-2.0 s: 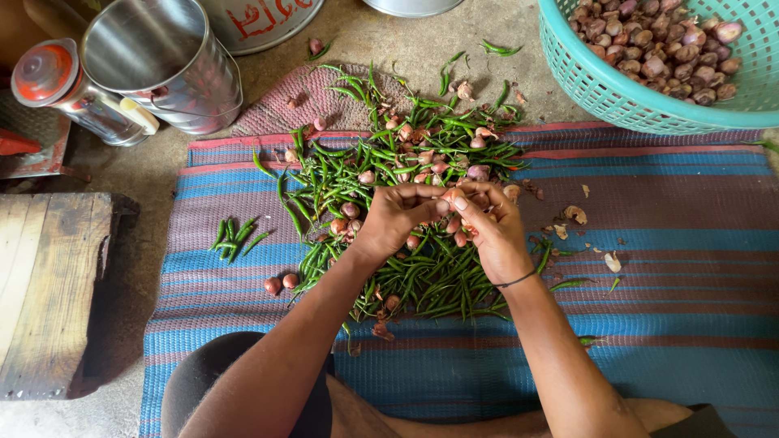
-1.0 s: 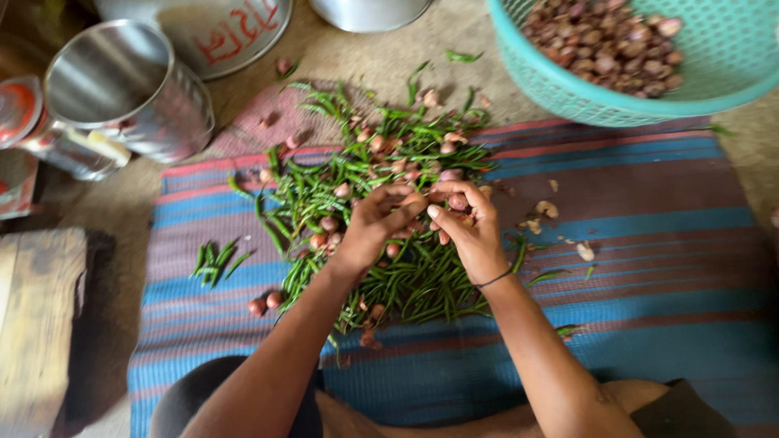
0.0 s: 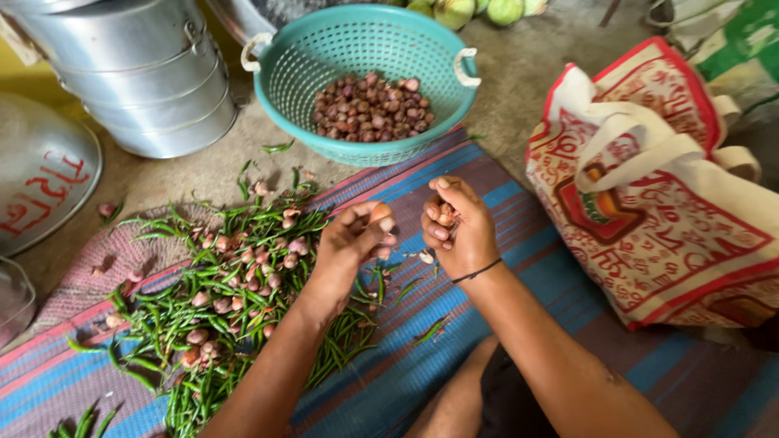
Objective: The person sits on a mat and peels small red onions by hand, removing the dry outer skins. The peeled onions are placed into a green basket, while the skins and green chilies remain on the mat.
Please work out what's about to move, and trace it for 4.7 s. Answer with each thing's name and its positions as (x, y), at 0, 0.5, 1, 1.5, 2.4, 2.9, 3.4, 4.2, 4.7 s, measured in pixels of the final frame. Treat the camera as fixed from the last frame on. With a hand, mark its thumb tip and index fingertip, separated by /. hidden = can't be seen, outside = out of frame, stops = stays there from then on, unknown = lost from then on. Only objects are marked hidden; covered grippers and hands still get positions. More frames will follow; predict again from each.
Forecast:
small orange-brown onion: (380, 213) (554, 166) outside outside outside hidden hidden hidden hidden
handful of small red onions: (446, 215) (678, 178) outside outside hidden hidden outside (753, 330) (769, 337)
left hand: (386, 225)/(385, 210) (564, 181)/(556, 161) outside outside outside outside outside (771, 271)/outside outside
right hand: (443, 184)/(440, 188) (692, 131)/(679, 140) outside outside outside outside outside outside (763, 283)/(725, 296)

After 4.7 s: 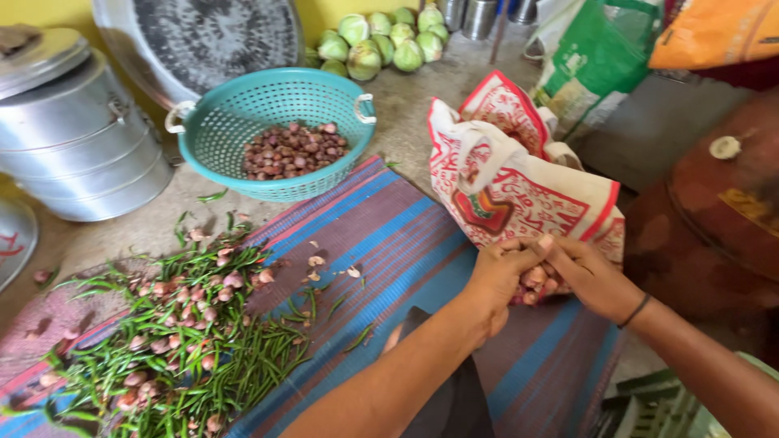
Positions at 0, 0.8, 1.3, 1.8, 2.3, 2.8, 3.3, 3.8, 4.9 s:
handful of small red onions: (534, 283) (292, 265) (247, 272) hidden hidden hidden hidden hidden hidden
handful of pink and purple onions: hidden hidden hidden hidden hidden hidden (225, 333) hidden (194, 350)
left hand: (544, 240)/(547, 255) (291, 217)/(304, 228) (239, 246)/(244, 254) (265, 232)/(249, 226) (230, 312)/(227, 277) (244, 319)/(248, 301) (238, 346)/(235, 316) (181, 355)/(171, 361) (203, 356)/(198, 348)
right hand: (546, 247)/(530, 263) (303, 220)/(311, 250) (289, 248)/(301, 272) (302, 244)/(305, 256) (288, 293)/(294, 277) (286, 296)/(291, 282) (276, 302)/(276, 286) (262, 305)/(260, 299) (220, 339)/(228, 337)

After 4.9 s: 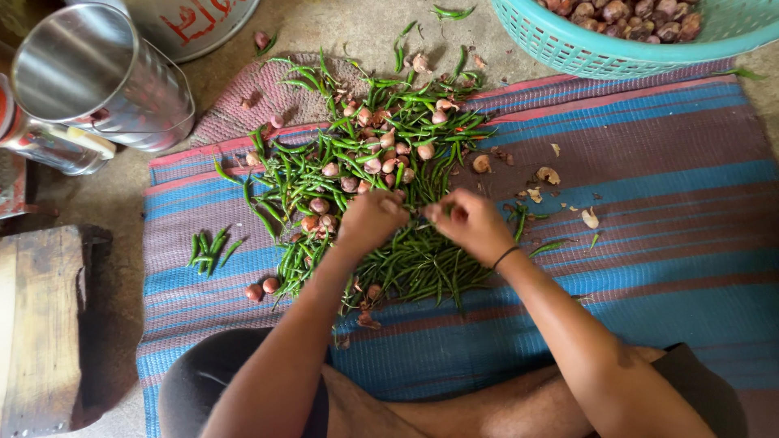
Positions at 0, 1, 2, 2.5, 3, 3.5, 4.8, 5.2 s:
handful of pink and purple onions: (394, 204) hidden (415, 220) (402, 214) (412, 217) stops
left hand: (402, 217)/(397, 203) (373, 295)/(373, 283) (414, 194)/(430, 175) (384, 181)/(431, 177) (395, 186)/(434, 187) (393, 188)/(435, 181) (414, 193)/(425, 195) (394, 184)/(426, 185)
right hand: (430, 214)/(436, 214) (463, 226)/(467, 216) (484, 184)/(463, 166) (481, 183)/(477, 165) (479, 186)/(471, 163) (449, 220)/(439, 195) (503, 182)/(479, 183) (495, 191)/(476, 169)

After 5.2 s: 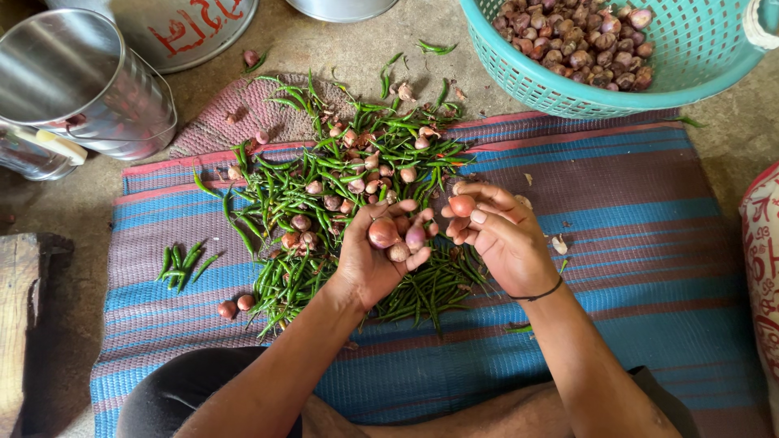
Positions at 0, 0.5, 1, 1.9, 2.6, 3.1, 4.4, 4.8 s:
small shiny red onion: (461, 204) (467, 205) (493, 188) (662, 168) (693, 132) (727, 93) hidden hidden
left hand: (382, 202)/(413, 205) (383, 206)/(419, 199) (391, 214)/(411, 219) (604, 253)/(596, 250) (704, 281)/(685, 280) outside unknown
right hand: (478, 214)/(461, 192) (484, 206)/(463, 191) (508, 189)/(492, 179) (658, 173)/(670, 156) (661, 109)/(635, 107) outside/(759, 8) unknown

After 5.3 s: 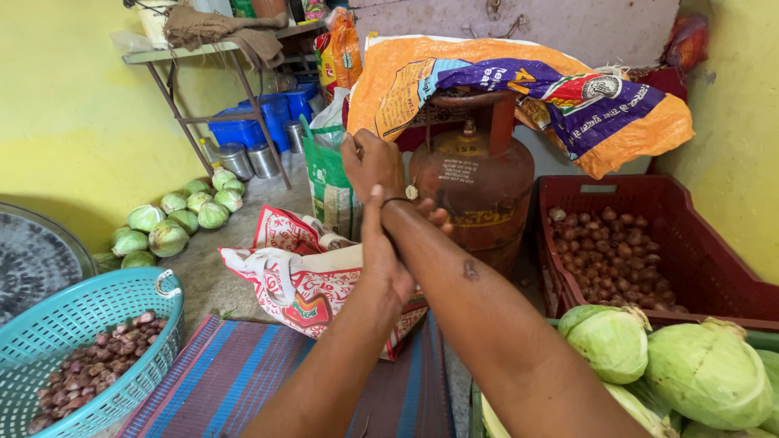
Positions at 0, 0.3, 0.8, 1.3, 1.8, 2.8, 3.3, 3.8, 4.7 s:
left hand: (372, 191)/(428, 206) (473, 240)/(509, 249) (527, 269)/(547, 281) (257, 367)/(281, 349) outside outside outside outside outside
right hand: (343, 135)/(355, 154) (422, 155)/(432, 163) (490, 205)/(506, 193) (230, 308)/(236, 294) outside outside outside outside outside

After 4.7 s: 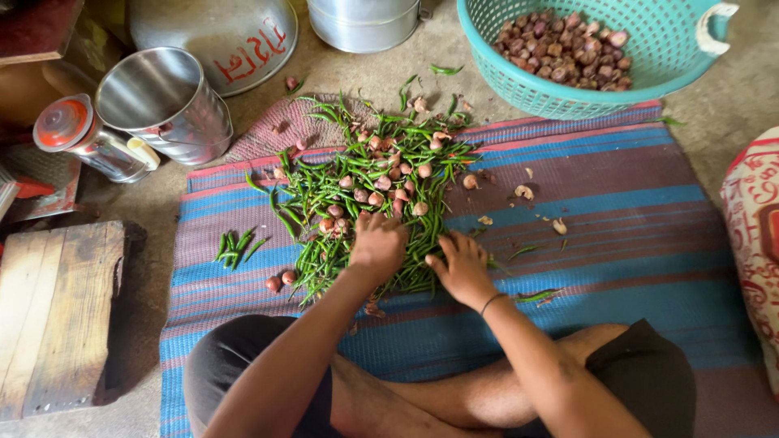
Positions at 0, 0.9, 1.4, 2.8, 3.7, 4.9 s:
single green chili: (536, 296) (536, 296) (536, 296) (536, 296) (486, 308) (447, 245)
pile of green chilies and onions: (371, 201) (362, 208) (345, 209) stops
left hand: (394, 246)/(399, 237) (270, 247)/(271, 239) (288, 300)/(291, 284) (308, 219)/(313, 213) (420, 229)/(417, 203) (408, 231)/(402, 224)
right hand: (428, 258)/(440, 235) (425, 294)/(437, 242) (395, 289)/(407, 241) (564, 245)/(587, 224) (493, 291)/(495, 288) (468, 260)/(466, 235)

